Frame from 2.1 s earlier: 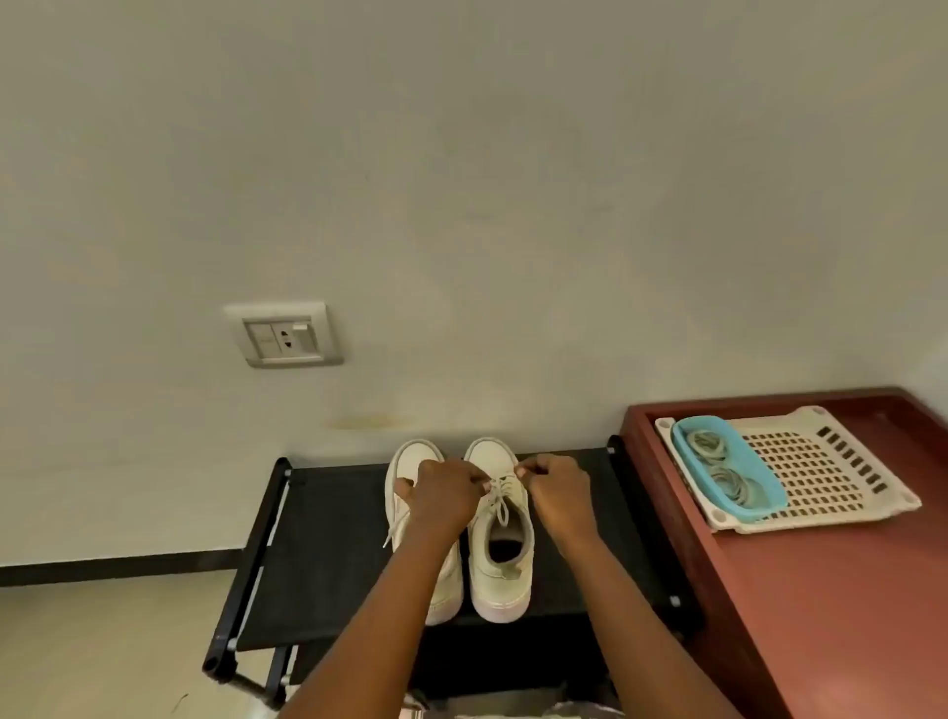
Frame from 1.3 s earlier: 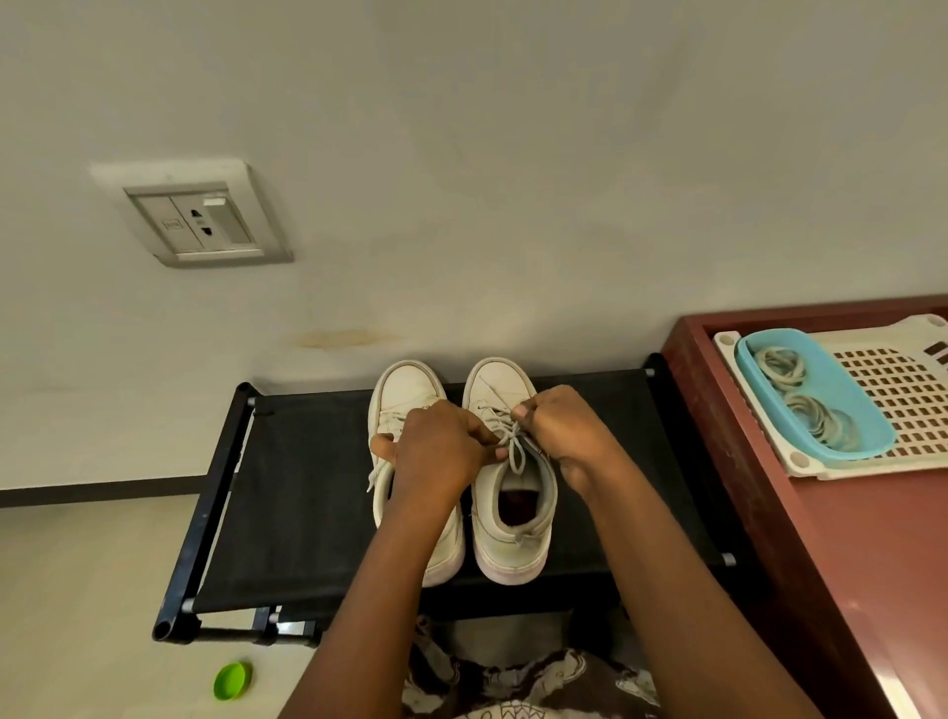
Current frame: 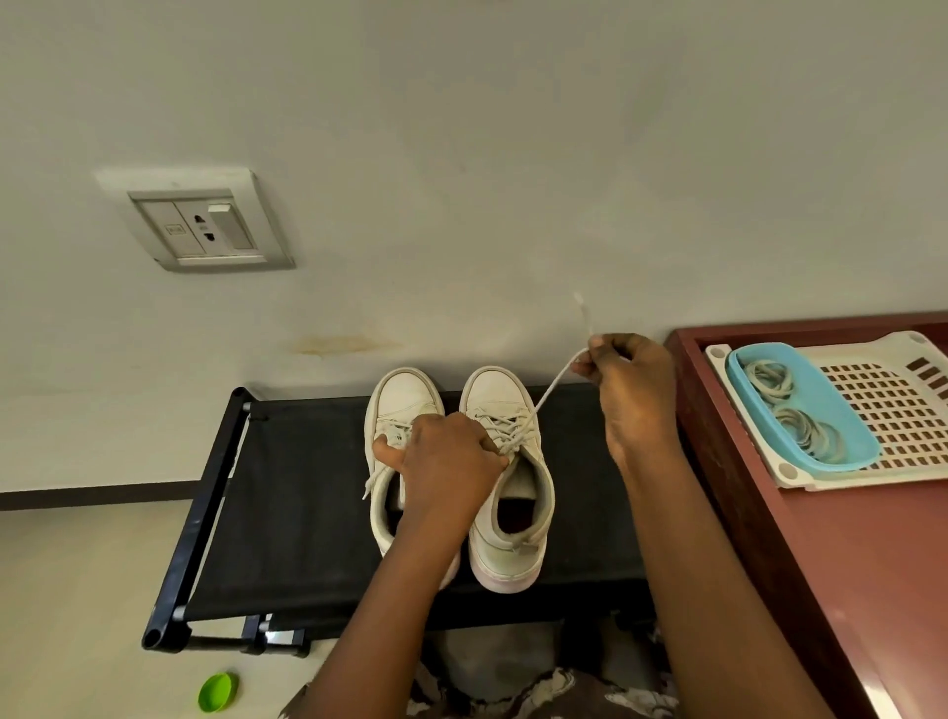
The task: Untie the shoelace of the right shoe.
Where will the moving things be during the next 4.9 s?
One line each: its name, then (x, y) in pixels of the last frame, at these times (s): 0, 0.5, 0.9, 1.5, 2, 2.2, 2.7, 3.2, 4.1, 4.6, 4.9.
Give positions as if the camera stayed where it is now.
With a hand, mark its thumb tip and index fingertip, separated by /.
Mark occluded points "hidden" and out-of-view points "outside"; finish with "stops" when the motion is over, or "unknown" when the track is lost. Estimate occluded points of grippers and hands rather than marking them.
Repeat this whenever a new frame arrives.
white shoelace: (523, 424) (496, 425) (505, 438) (512, 423) (511, 437) (509, 431) (524, 444) (541, 439) (516, 433) (535, 437) (525, 432)
left hand: (499, 441)/(487, 455) (448, 355)/(462, 360) (511, 426)/(511, 413) (494, 419)/(477, 425) (443, 382)/(411, 368) (502, 453)/(477, 457) (500, 459)/(492, 496) (532, 429)/(520, 426) (495, 411)/(496, 410) (514, 434)/(537, 419) (492, 409)/(500, 407)
right hand: (595, 338)/(579, 343) (517, 435)/(506, 426) (506, 433)/(501, 430) (540, 410)/(524, 400) (608, 401)/(641, 386) (527, 451)/(531, 421) (551, 442)/(550, 448) (551, 446)/(557, 441) (547, 443)/(557, 456) (558, 445)/(568, 454) (559, 446)/(569, 455)

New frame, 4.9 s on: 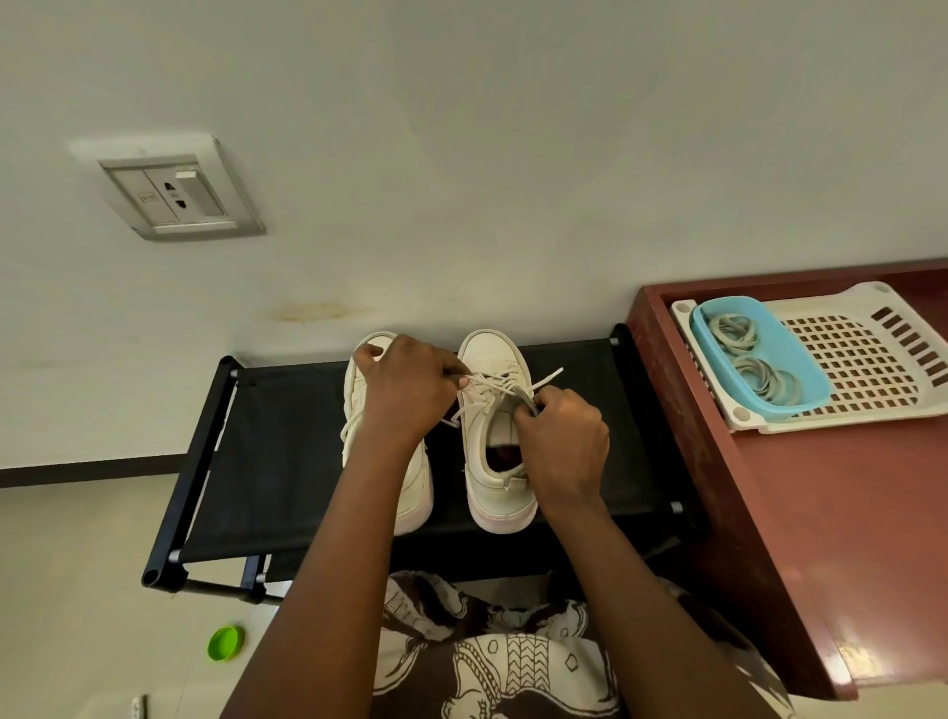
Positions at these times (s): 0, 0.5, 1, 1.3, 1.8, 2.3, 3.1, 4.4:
left hand: (457, 363)/(466, 361) (489, 384)/(497, 366) (439, 378)/(447, 372) (503, 422)/(460, 431) (486, 420)/(473, 420) (485, 422)/(476, 424) (481, 425)/(470, 425) (491, 381)/(497, 379)
right hand: (521, 395)/(533, 405) (521, 394)/(534, 400) (514, 389)/(504, 375) (507, 388)/(505, 392) (507, 395)/(503, 376) (548, 361)/(540, 357) (545, 364)/(540, 358) (517, 399)/(537, 406)

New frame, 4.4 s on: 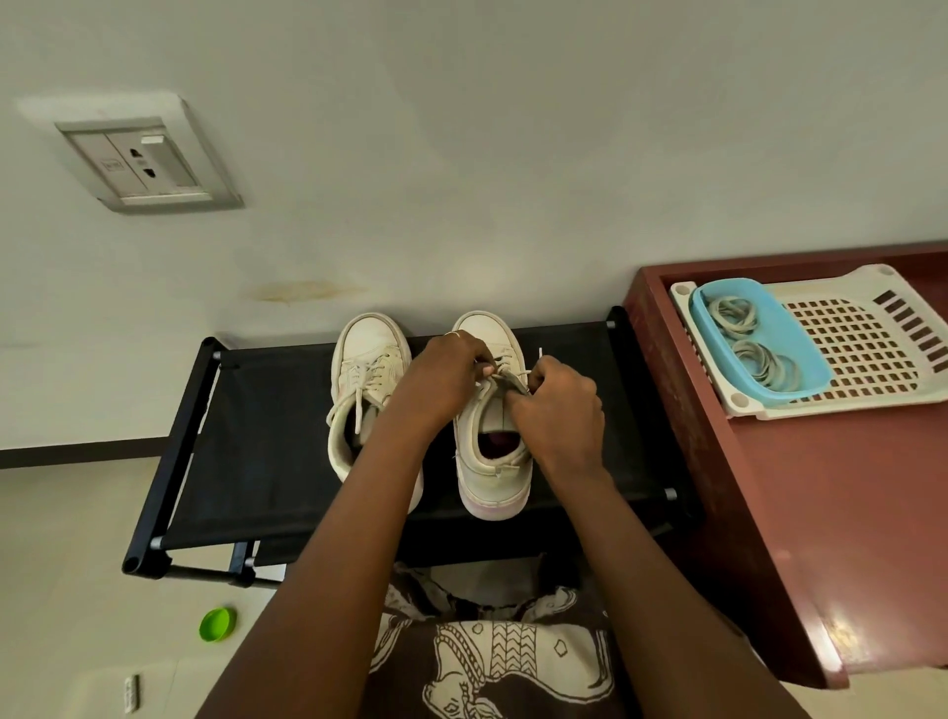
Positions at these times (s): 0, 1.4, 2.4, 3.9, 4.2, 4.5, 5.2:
white shoelace: (496, 368) (495, 369) (467, 364) (492, 369) (467, 364) (463, 364) (476, 366)
left hand: (483, 365)/(488, 363) (490, 354)/(485, 355) (414, 338)/(420, 341) (479, 356)/(483, 358) (416, 355)/(428, 349) (402, 345)/(417, 340) (432, 397)/(422, 403)
right hand: (509, 383)/(529, 391) (511, 380)/(529, 386) (512, 379)/(528, 388) (511, 377)/(530, 385) (514, 380)/(532, 390) (504, 375)/(493, 348) (516, 355)/(505, 352)

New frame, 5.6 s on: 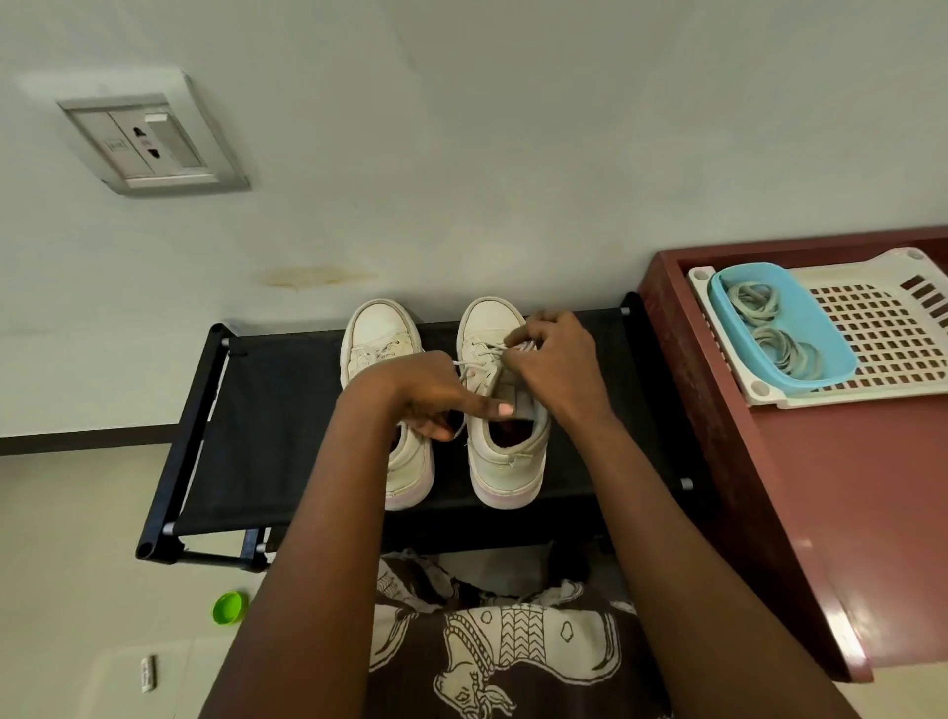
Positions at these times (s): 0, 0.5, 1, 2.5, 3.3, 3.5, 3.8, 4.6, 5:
white shoelace: (490, 354) (513, 350) (490, 357) (510, 352) (508, 353) (516, 350) (520, 352) (501, 350) (499, 351)
left hand: (507, 411)/(477, 414) (500, 423)/(497, 424) (495, 426)/(495, 424) (495, 425)/(496, 425) (463, 338)/(455, 355) (496, 335)/(498, 334) (505, 345)/(501, 343) (489, 313)/(489, 316) (483, 334)/(479, 333)
right hand: (505, 350)/(506, 335) (558, 329)/(545, 323) (506, 360)/(502, 360) (547, 336)/(549, 339) (582, 343)/(583, 334) (543, 354)/(536, 360) (517, 376)/(529, 373) (528, 364)/(540, 371) (525, 363)/(538, 372)

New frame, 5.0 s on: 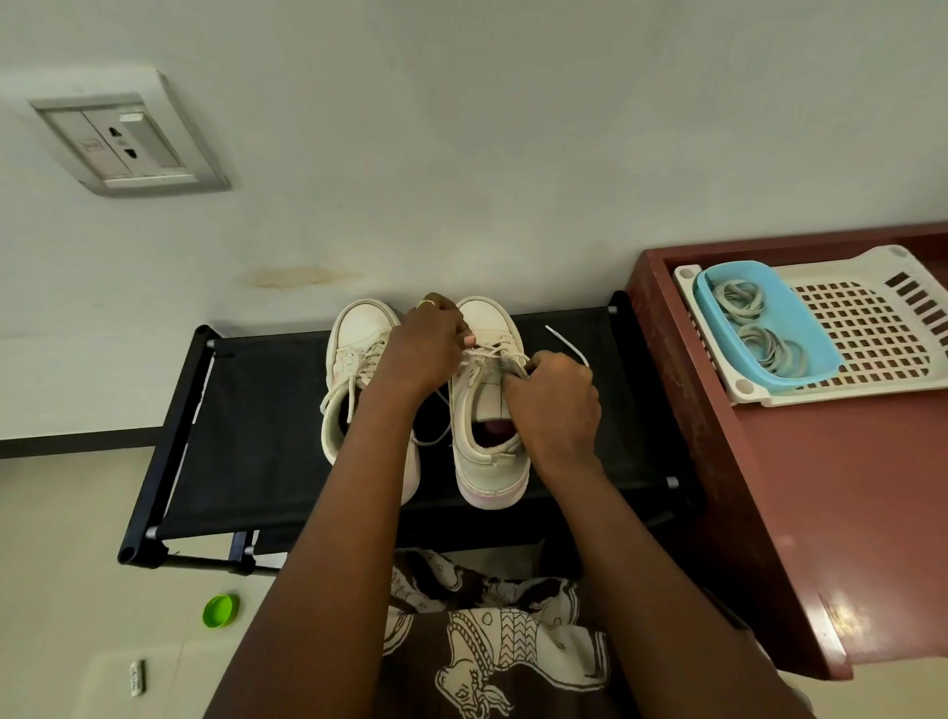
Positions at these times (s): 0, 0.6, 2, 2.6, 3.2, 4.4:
left hand: (468, 334)/(464, 333) (454, 334)/(456, 333) (406, 314)/(425, 288) (433, 316)/(450, 317) (479, 340)/(490, 334) (429, 317)/(428, 322)

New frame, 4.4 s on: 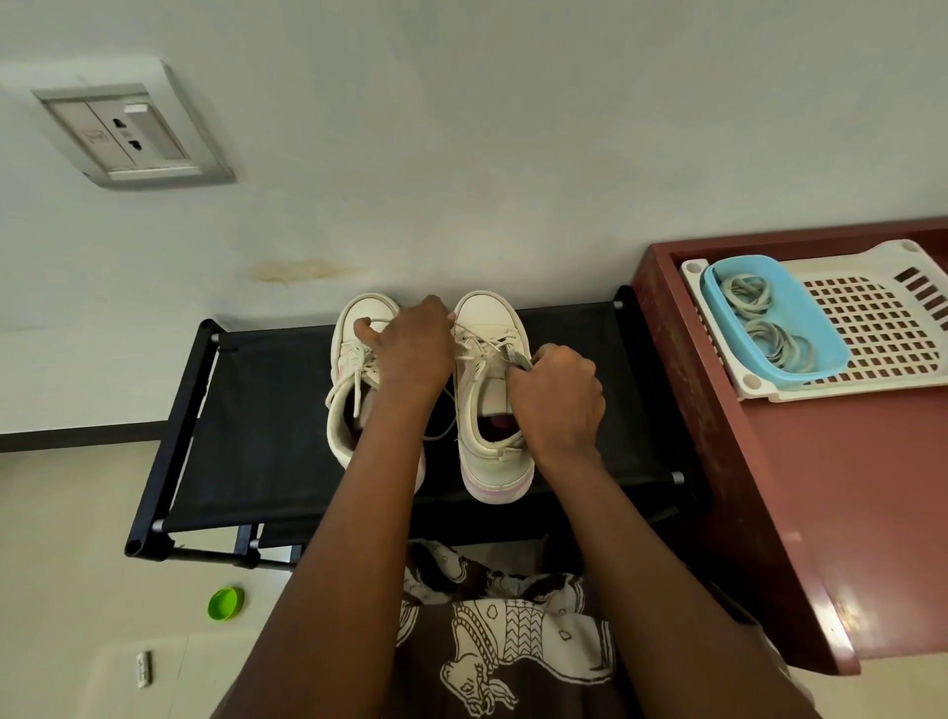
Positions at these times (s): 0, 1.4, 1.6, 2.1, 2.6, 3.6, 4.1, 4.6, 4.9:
white shoelace: (477, 342) (470, 346) (490, 342) (472, 348) (494, 344) (497, 344) (471, 348) (486, 343) (486, 344)
left hand: (434, 311)/(433, 316) (480, 415)/(487, 411) stops
right hand: (512, 356)/(529, 363) (503, 328)/(498, 324) (535, 329)/(528, 326) (501, 342)/(496, 342) (566, 323)/(551, 331) (578, 319)/(585, 325) (495, 348)/(488, 347) (527, 333)/(516, 339) (527, 338)/(521, 346)

